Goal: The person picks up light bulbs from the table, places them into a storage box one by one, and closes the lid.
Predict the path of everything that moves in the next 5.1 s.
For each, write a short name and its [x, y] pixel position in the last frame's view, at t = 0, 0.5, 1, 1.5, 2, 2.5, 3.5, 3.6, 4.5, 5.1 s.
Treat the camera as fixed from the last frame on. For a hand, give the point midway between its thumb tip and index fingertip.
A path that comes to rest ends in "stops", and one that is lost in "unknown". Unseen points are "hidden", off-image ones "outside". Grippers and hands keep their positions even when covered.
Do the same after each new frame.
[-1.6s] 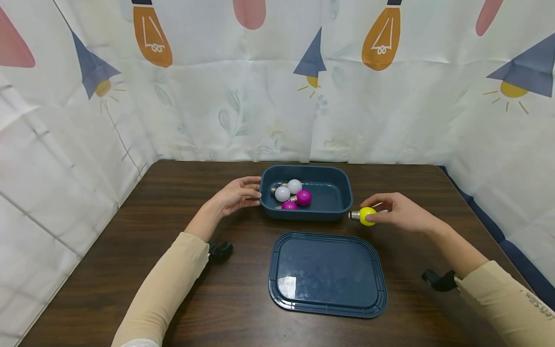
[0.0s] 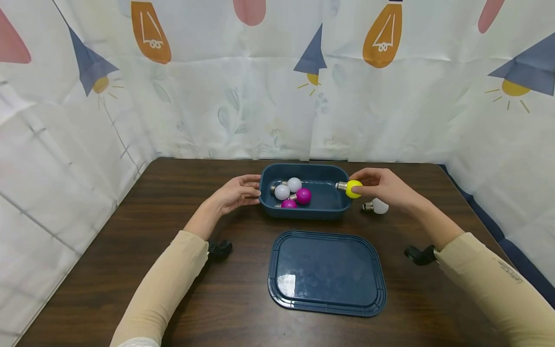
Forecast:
yellow light bulb: [351, 189] [343, 185] [334, 181] [325, 178] [317, 178] [313, 178] [306, 184] stops
right hand: [345, 186] [338, 181] [327, 178] [317, 174] [309, 174] [305, 175] [300, 180] [300, 181] [306, 180] [316, 175]

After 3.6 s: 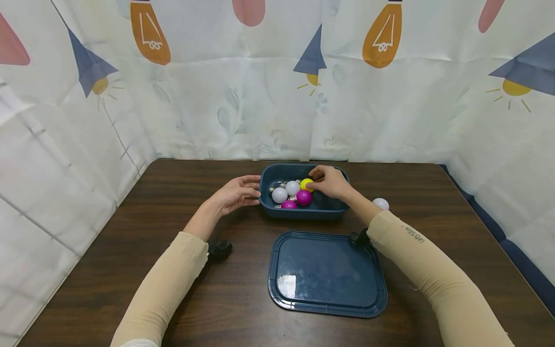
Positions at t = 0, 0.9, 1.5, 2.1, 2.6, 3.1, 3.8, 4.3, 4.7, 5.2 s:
right hand: [300, 181] [306, 180] [316, 176] [333, 173] [347, 173] [359, 178] [373, 186] [374, 194] [373, 202] [372, 205]

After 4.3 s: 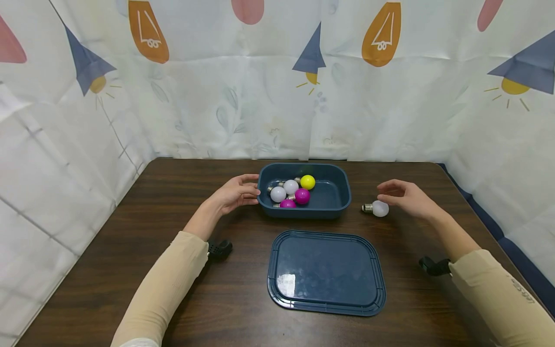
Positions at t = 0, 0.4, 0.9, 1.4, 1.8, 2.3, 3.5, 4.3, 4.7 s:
white light bulb: [378, 208] [378, 208] [376, 204] [376, 204] [376, 204] [377, 201] [372, 187] [361, 180] [353, 179]
right hand: [373, 193] [372, 201] [371, 204] [371, 204] [371, 203] [371, 199] [366, 186] [356, 179] [347, 177]

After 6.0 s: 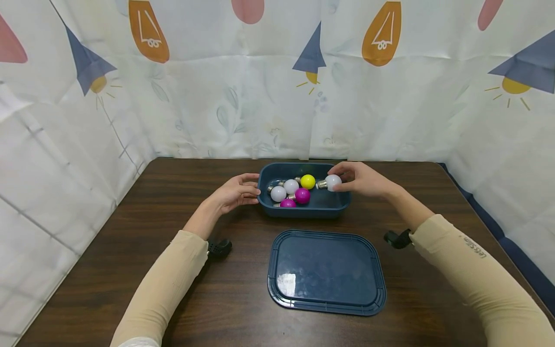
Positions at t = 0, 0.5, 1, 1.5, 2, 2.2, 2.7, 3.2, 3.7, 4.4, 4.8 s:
white light bulb: [331, 183] [325, 187] [319, 192] [316, 195] [314, 199] [313, 199] [316, 203] stops
left hand: [250, 183] [250, 183] [250, 183] [250, 183] [250, 183] [250, 183] [250, 183] [247, 184] [241, 196] [246, 219] [255, 230]
right hand: [324, 182] [316, 187] [311, 191] [307, 194] [306, 198] [305, 199] [308, 193] [326, 182] [355, 183] [371, 219] [374, 239]

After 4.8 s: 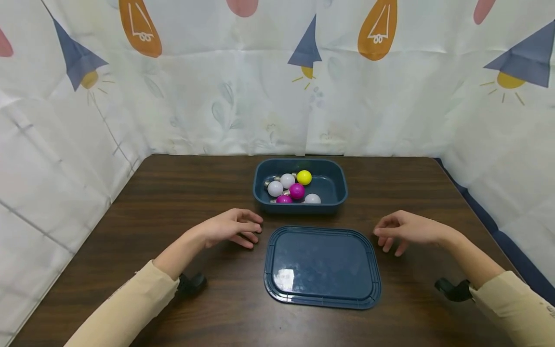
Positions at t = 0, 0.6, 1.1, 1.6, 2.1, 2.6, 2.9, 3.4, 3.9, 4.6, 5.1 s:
dark blue plastic lid: [322, 267] [322, 267] [321, 265] [322, 259] [323, 255] [323, 253] [325, 250] [323, 239] [318, 224] [311, 204] [308, 190]
left hand: [251, 227] [254, 238] [257, 243] [258, 244] [261, 244] [259, 243] [258, 242] [254, 232] [249, 220] [245, 199] [245, 183]
right hand: [369, 235] [373, 251] [370, 250] [368, 246] [368, 244] [368, 241] [370, 237] [371, 226] [365, 212] [358, 192] [356, 181]

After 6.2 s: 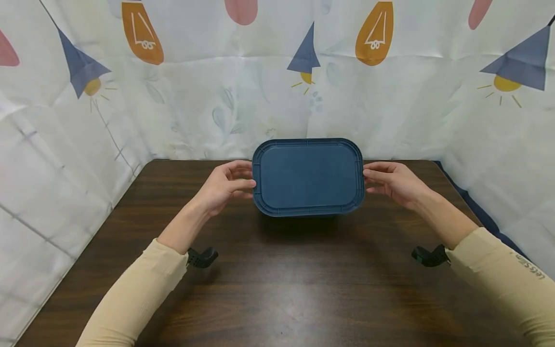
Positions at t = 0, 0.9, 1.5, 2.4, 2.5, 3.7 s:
dark blue plastic lid: [309, 177] [311, 165] [313, 167] [314, 178] [314, 178] [308, 184]

